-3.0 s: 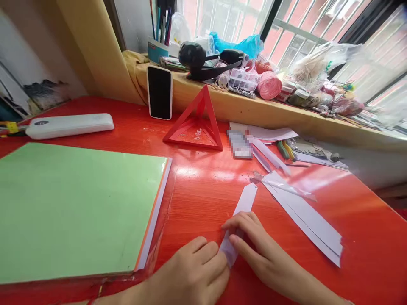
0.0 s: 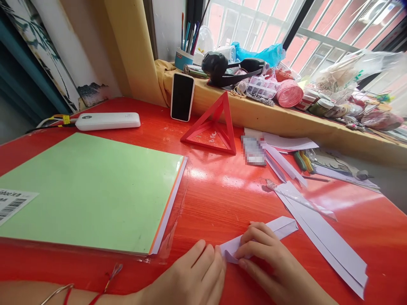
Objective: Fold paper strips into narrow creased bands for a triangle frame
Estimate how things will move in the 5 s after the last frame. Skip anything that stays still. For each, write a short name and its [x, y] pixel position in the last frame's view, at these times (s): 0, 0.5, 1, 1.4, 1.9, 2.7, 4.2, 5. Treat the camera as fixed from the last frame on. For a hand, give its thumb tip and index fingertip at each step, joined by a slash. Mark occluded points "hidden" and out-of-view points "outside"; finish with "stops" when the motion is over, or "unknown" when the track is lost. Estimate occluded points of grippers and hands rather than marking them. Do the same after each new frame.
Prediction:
folded white paper strip: [257, 240] [258, 239] [259, 240] [259, 239] [259, 240] [259, 233] [264, 242] [275, 251]
left hand: [218, 293]/[227, 271] [209, 267]/[220, 275] [208, 265]/[220, 271] [216, 268]/[229, 261] [201, 274]/[214, 275] [206, 269]/[213, 284] [224, 259]/[228, 261] [223, 254]/[221, 264]
right hand: [238, 256]/[236, 270] [234, 252]/[223, 261] [234, 251]/[225, 247] [243, 254]/[227, 225] [244, 257]/[229, 219] [243, 262]/[227, 224] [259, 267]/[232, 237] [241, 269]/[237, 281]

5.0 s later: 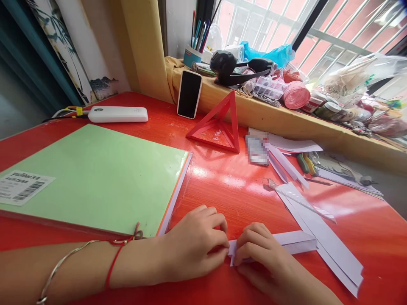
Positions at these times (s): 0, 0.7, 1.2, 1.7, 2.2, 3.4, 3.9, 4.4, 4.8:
folded white paper strip: [273, 246] [282, 267] [286, 273] [283, 257] [280, 257] [268, 269] [259, 270] [258, 273] [246, 277]
left hand: [223, 246]/[220, 254] [232, 247]/[220, 250] [223, 240]/[221, 249] [231, 234]/[232, 238] [228, 236]/[234, 240] [227, 241]/[221, 246] [223, 231]/[219, 234] [219, 253]/[226, 243] [220, 264]/[227, 249]
right hand: [239, 260]/[236, 270] [235, 268]/[232, 278] [237, 264]/[231, 272] [248, 243]/[239, 245] [250, 242]/[240, 249] [242, 249]/[230, 250] [237, 229]/[225, 226] [234, 226]/[231, 232] [234, 234]/[233, 240]

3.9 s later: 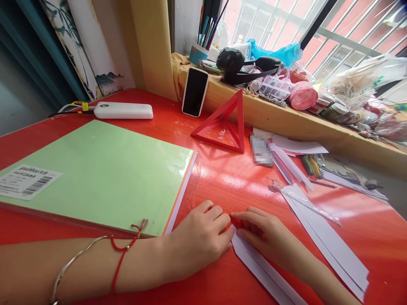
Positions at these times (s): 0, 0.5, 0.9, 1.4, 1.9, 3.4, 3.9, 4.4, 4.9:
folded white paper strip: [266, 271] [264, 273] [252, 277] [252, 275] [253, 276] [256, 277] [258, 277] [247, 280] [248, 276]
clear plastic ruler: [306, 203] [306, 203] [306, 203] [306, 203] [306, 203] [306, 203] [306, 203] [306, 202] [287, 215]
left hand: [228, 231]/[225, 234] [224, 253]/[232, 243] [226, 264]/[232, 249] [228, 265]/[235, 248] [227, 265]/[238, 245] [227, 266]/[237, 247] [228, 266]/[234, 249] [229, 263]/[243, 244] [232, 256]/[242, 244]
right hand: [242, 229]/[230, 225] [239, 226]/[236, 232] [239, 234]/[239, 240] [240, 231]/[238, 230] [246, 234]/[240, 242] [251, 239]/[247, 250] [255, 237]/[247, 249] [288, 192]/[283, 185] [275, 219]/[255, 215]

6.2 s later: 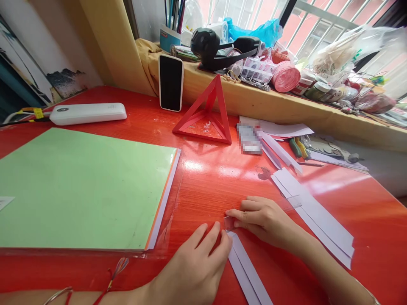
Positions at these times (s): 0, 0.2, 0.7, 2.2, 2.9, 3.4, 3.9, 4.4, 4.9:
folded white paper strip: [248, 274] [247, 274] [244, 272] [254, 270] [244, 229] [244, 225] [234, 222] [232, 224] [231, 220]
clear plastic ruler: [263, 212] [264, 213] [263, 214] [271, 198] [288, 187] stops
left hand: [224, 265]/[228, 248] [224, 266]/[225, 251] [222, 263]/[229, 244] [224, 262]/[231, 241] [206, 229]/[204, 248] [196, 226]/[203, 242] unknown
right hand: [234, 220]/[225, 219] [233, 218]/[224, 218] [240, 223]/[228, 221] [251, 209]/[238, 209] [257, 213]/[245, 205] [242, 226]/[237, 236] [273, 219]/[269, 228] [270, 219]/[266, 225] [270, 214]/[270, 220]

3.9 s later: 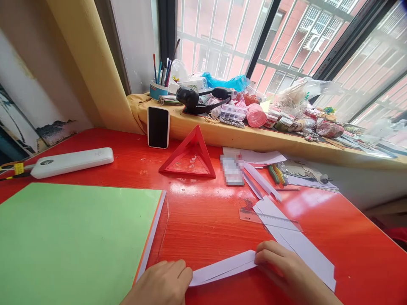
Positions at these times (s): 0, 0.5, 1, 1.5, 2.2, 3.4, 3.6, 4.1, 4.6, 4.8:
folded white paper strip: [223, 269] [221, 271] [219, 268] [219, 272] [213, 269] [217, 262] [217, 262] [221, 260] stops
right hand: [260, 261]/[257, 272] [257, 261]/[254, 269] [257, 254]/[257, 263] [234, 271]/[231, 283] [224, 267]/[220, 277] [238, 259]/[220, 257] [246, 252]/[228, 255] [259, 267]/[238, 258] [270, 262]/[248, 253] [267, 264]/[247, 255]

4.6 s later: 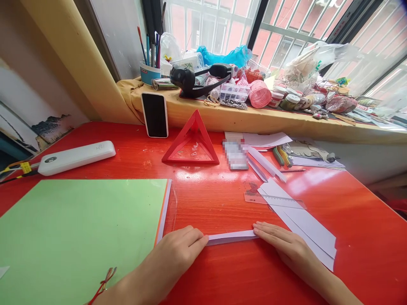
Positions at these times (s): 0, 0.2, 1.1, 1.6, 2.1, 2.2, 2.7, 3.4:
folded white paper strip: [231, 237] [231, 237] [237, 243] [240, 244] [257, 242] [256, 241] [260, 250] [247, 253]
left hand: [195, 244]/[208, 244] [194, 248]/[207, 246] [219, 264]/[225, 242] [195, 231]/[205, 242] [217, 244]/[222, 252] [218, 248]/[224, 257] [214, 249]/[221, 253] [213, 249]/[208, 252]
right hand: [274, 237]/[253, 231] [271, 239]/[253, 233] [256, 268]/[229, 246] [267, 265]/[245, 239] [232, 248]/[217, 247] [228, 246]/[217, 250] [228, 242]/[223, 250] [225, 244]/[227, 255]

